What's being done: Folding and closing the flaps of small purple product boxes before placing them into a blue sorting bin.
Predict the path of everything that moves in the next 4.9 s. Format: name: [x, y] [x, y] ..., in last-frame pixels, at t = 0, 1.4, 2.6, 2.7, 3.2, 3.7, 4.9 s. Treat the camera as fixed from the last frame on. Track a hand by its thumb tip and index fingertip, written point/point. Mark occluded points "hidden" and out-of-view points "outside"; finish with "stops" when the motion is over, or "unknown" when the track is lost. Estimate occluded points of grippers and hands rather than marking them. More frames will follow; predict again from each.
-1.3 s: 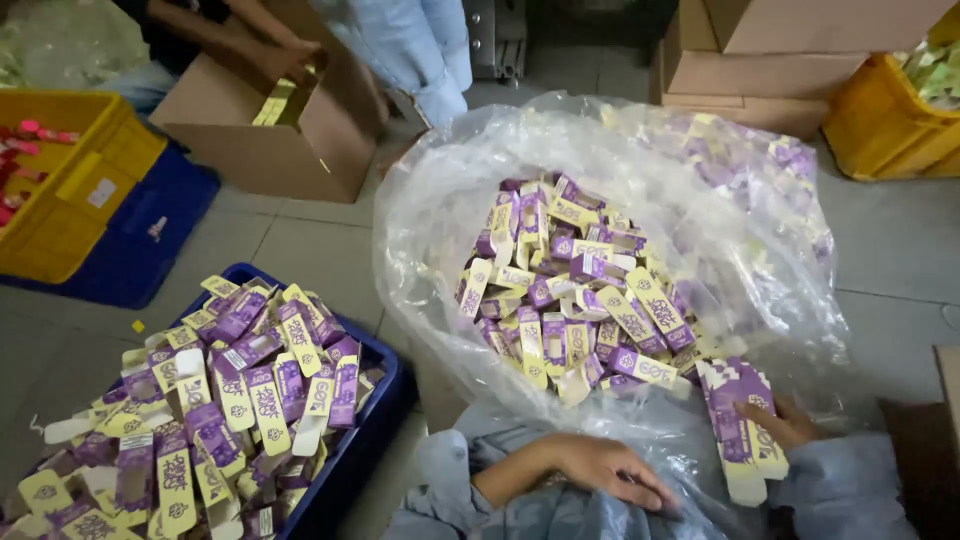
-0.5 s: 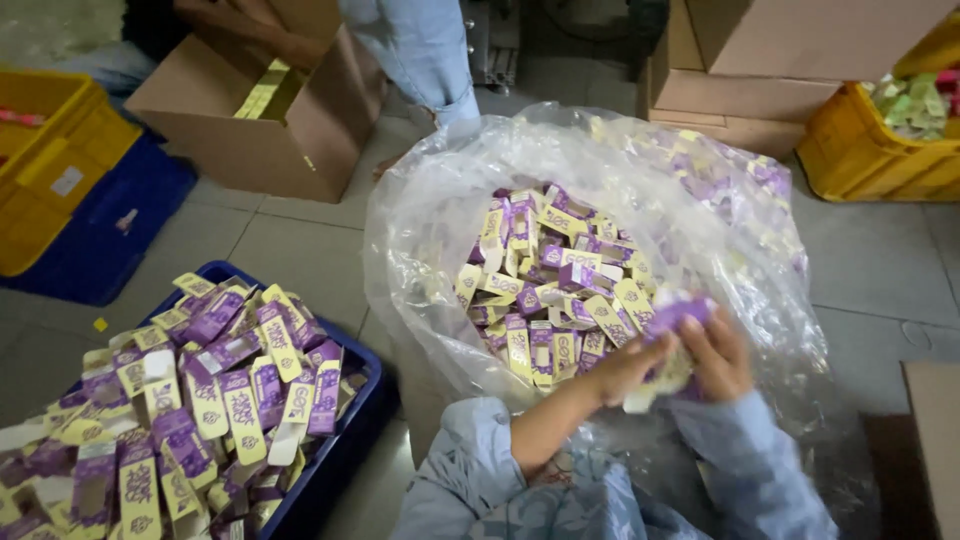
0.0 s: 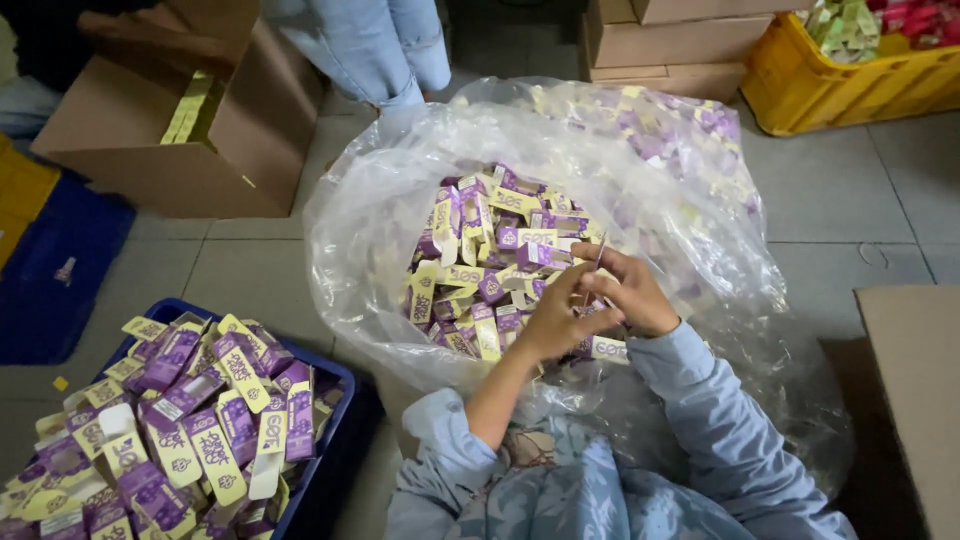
small purple and yellow box: [594, 273] [600, 288] [607, 325] [607, 327] [605, 325] [609, 331] [577, 300]
left hand: [628, 318]/[601, 267] [605, 314]/[583, 245] [629, 353]/[611, 294] [630, 353]/[618, 289] [625, 359]/[595, 300] [625, 362]/[591, 305] [573, 297]/[582, 275]
right hand: [581, 284]/[574, 257] [591, 297]/[623, 246] [598, 327]/[612, 303] [598, 329]/[612, 300] [604, 334]/[609, 318] [600, 341]/[643, 304] [588, 307]/[593, 286]

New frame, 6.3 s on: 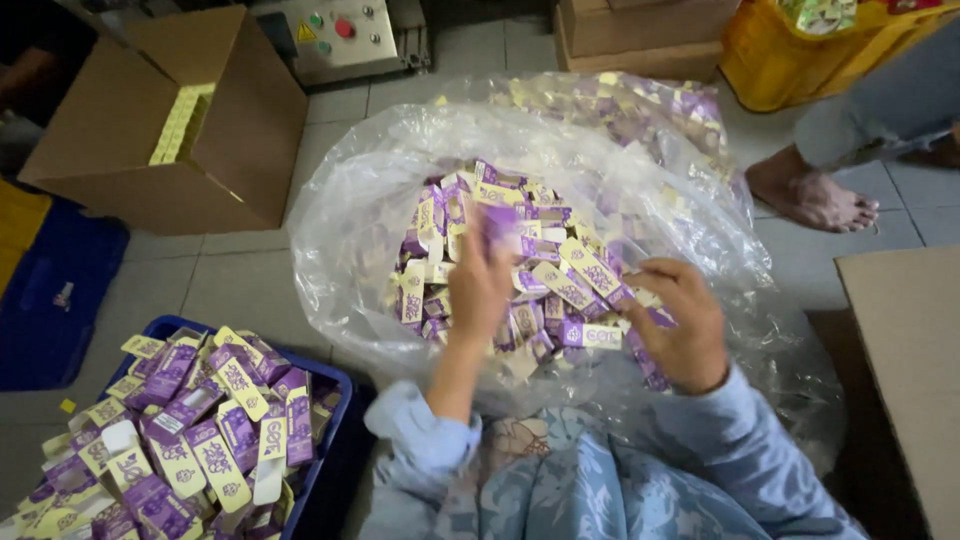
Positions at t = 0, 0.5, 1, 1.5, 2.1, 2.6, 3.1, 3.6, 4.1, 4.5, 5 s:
small purple and yellow box: [497, 229] [478, 198] stops
small purple and yellow box: hidden [670, 351] [674, 350] [685, 358] [579, 264] [556, 246] [571, 273] [579, 287] [582, 288] [589, 297] [583, 296]
left hand: [499, 238]/[477, 209] [568, 372]/[561, 329] [575, 390]/[570, 349] [559, 370]/[556, 332] [598, 286]/[574, 282] [591, 267]/[551, 237] [573, 274]/[564, 241] [578, 288]/[567, 242] [580, 291]/[561, 240] [586, 303]/[569, 250] [581, 300]/[581, 256]
right hand: [620, 299]/[625, 278] [686, 336]/[694, 338] [678, 377]/[706, 344] [680, 397]/[714, 359] [584, 306]/[587, 271] [552, 276]/[571, 239] [575, 272]/[577, 232] [574, 272]/[576, 259] [579, 279]/[596, 253] [592, 279]/[603, 266] [585, 276]/[587, 282]

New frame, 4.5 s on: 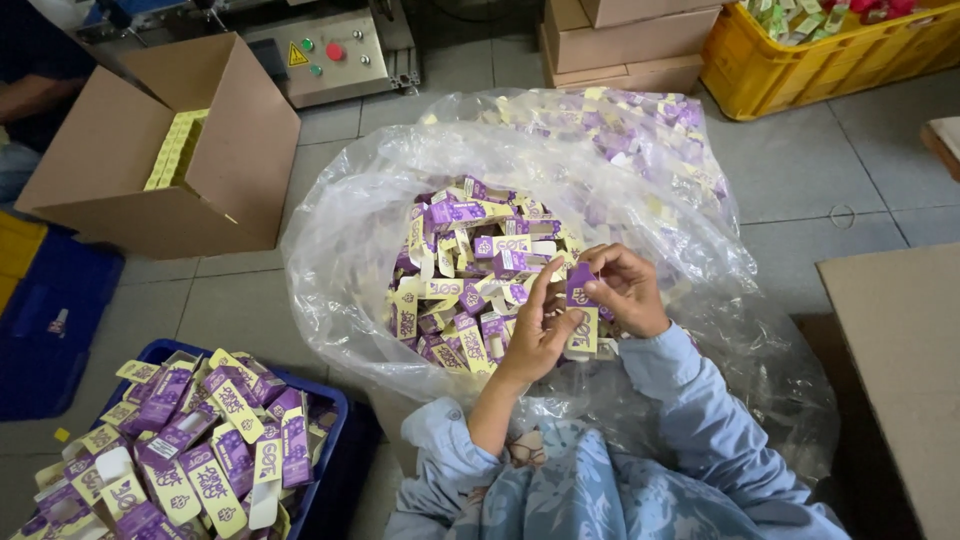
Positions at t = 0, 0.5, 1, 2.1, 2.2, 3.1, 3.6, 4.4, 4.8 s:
small purple and yellow box: [581, 305] [575, 303] [578, 300] [569, 285] [568, 282] [573, 277] [576, 278] [578, 288] [464, 210]
left hand: [578, 310]/[559, 259] [573, 308]/[571, 264] [588, 319]/[584, 288] [568, 290]/[568, 262] [567, 286]/[568, 256] [567, 285]/[576, 254] [568, 284]/[583, 264] [571, 291]/[582, 271] [468, 227]/[470, 195]
right hand: [583, 286]/[593, 273] [576, 284]/[578, 289] [595, 295]/[599, 305] [574, 298]/[577, 275] [575, 291]/[576, 271] [581, 289]/[584, 271] [594, 287]/[590, 284] [591, 299]/[590, 297] [601, 350]/[617, 294]

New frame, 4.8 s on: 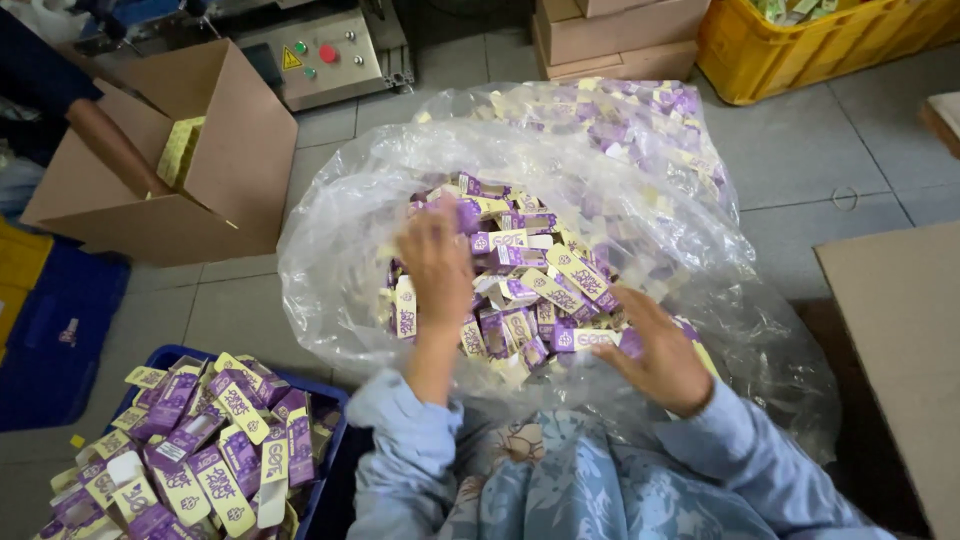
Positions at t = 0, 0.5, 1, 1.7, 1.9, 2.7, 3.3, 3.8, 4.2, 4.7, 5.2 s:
small purple and yellow box: [454, 213] [382, 219] stops
small purple and yellow box: hidden [660, 353] [663, 353] [564, 312] [552, 308] [531, 308] [570, 331] [582, 348] [571, 332] [563, 312] [554, 312]
left hand: [459, 230]/[458, 198] [544, 358]/[528, 319] [552, 365]/[541, 331] [599, 357]/[580, 320] [569, 308]/[557, 313] [538, 321]/[538, 283] [571, 352]/[556, 294] [580, 359]/[563, 298] [573, 345]/[568, 308] [568, 329]/[563, 314] [544, 318]/[548, 287]
right hand: [596, 349]/[610, 293] [661, 384]/[695, 349] [650, 386]/[686, 355] [570, 369]/[573, 309] [561, 336]/[562, 330] [576, 323]/[580, 271] [573, 327]/[581, 278] [578, 338]/[591, 304] [572, 316]/[580, 300] [566, 310]/[566, 318] [555, 323]/[557, 297]

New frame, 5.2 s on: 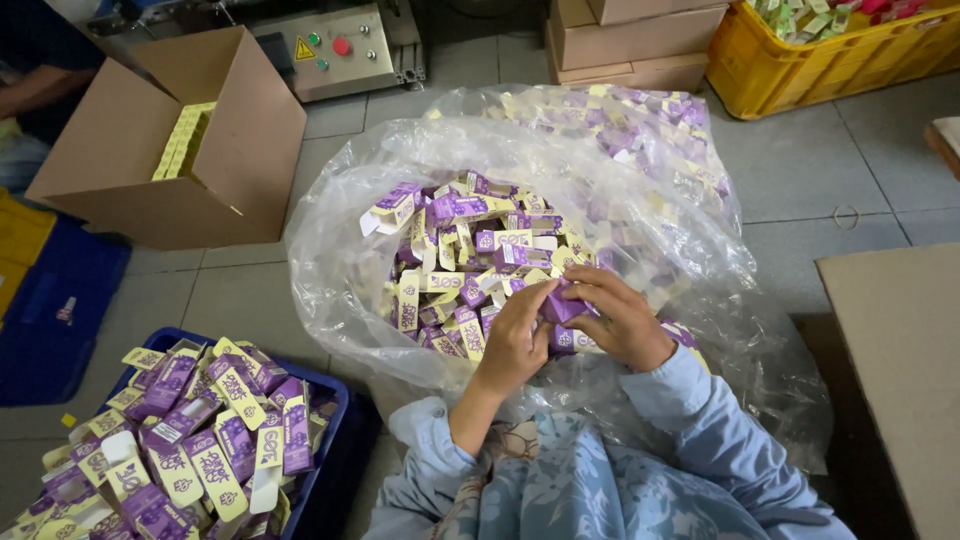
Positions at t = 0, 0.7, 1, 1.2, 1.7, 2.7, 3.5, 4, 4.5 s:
small purple and yellow box: [562, 306] [568, 309] [564, 310] [562, 309] [561, 288] [436, 240] stops
small purple and yellow box: hidden hidden hidden hidden hidden [662, 361] [567, 301] [558, 293] [563, 333]
left hand: [551, 312]/[558, 281] [557, 304]/[575, 294] [556, 300]/[575, 292] [553, 297]/[574, 290] [554, 295]/[551, 261] [408, 310]/[374, 281] [580, 319]/[568, 317] [586, 309]/[540, 269] [557, 351]/[548, 287]
right hand: [563, 317]/[566, 291] [570, 317]/[575, 312] [566, 315]/[574, 304] [567, 314]/[571, 309] [560, 303]/[570, 284] [657, 399]/[700, 356] [562, 351]/[570, 346] [571, 335]/[564, 317] [562, 338]/[572, 274]

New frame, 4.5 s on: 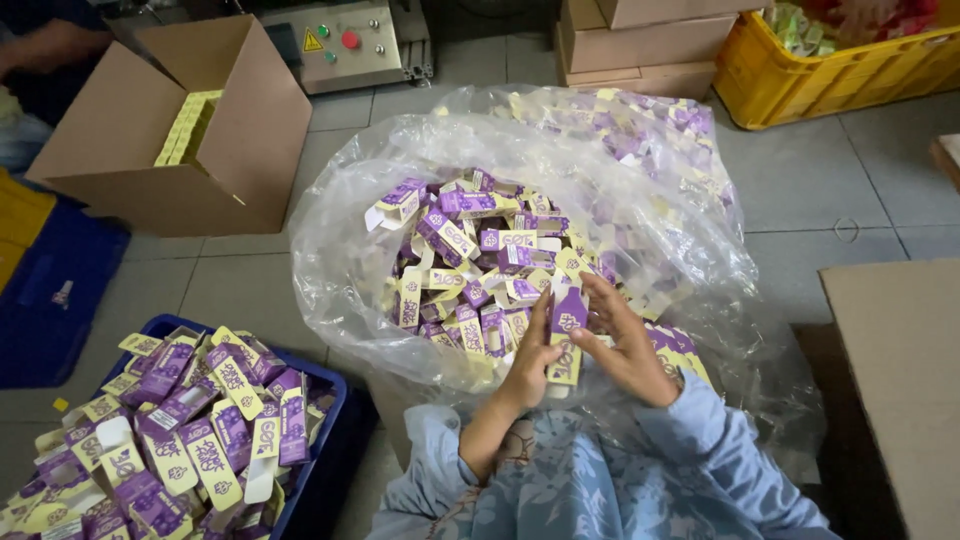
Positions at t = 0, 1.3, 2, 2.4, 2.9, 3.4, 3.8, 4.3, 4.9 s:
small purple and yellow box: [567, 330] [584, 341] [574, 330] [560, 319] [561, 315] [560, 317] [567, 319] [561, 317] [569, 318]
left hand: [560, 347]/[553, 283] [599, 374]/[570, 298] [592, 356]/[572, 320] [564, 327]/[551, 305] [548, 313]/[560, 287] [558, 305]/[566, 290] [569, 309]/[577, 297] [560, 308]/[564, 289] [566, 312]/[578, 293]
right hand: [567, 335]/[578, 271] [583, 340]/[602, 313] [582, 327]/[584, 326] [568, 319]/[572, 304] [567, 326]/[570, 306] [582, 322]/[571, 315] [578, 324]/[602, 292] [570, 328]/[573, 307] [573, 335]/[580, 317]

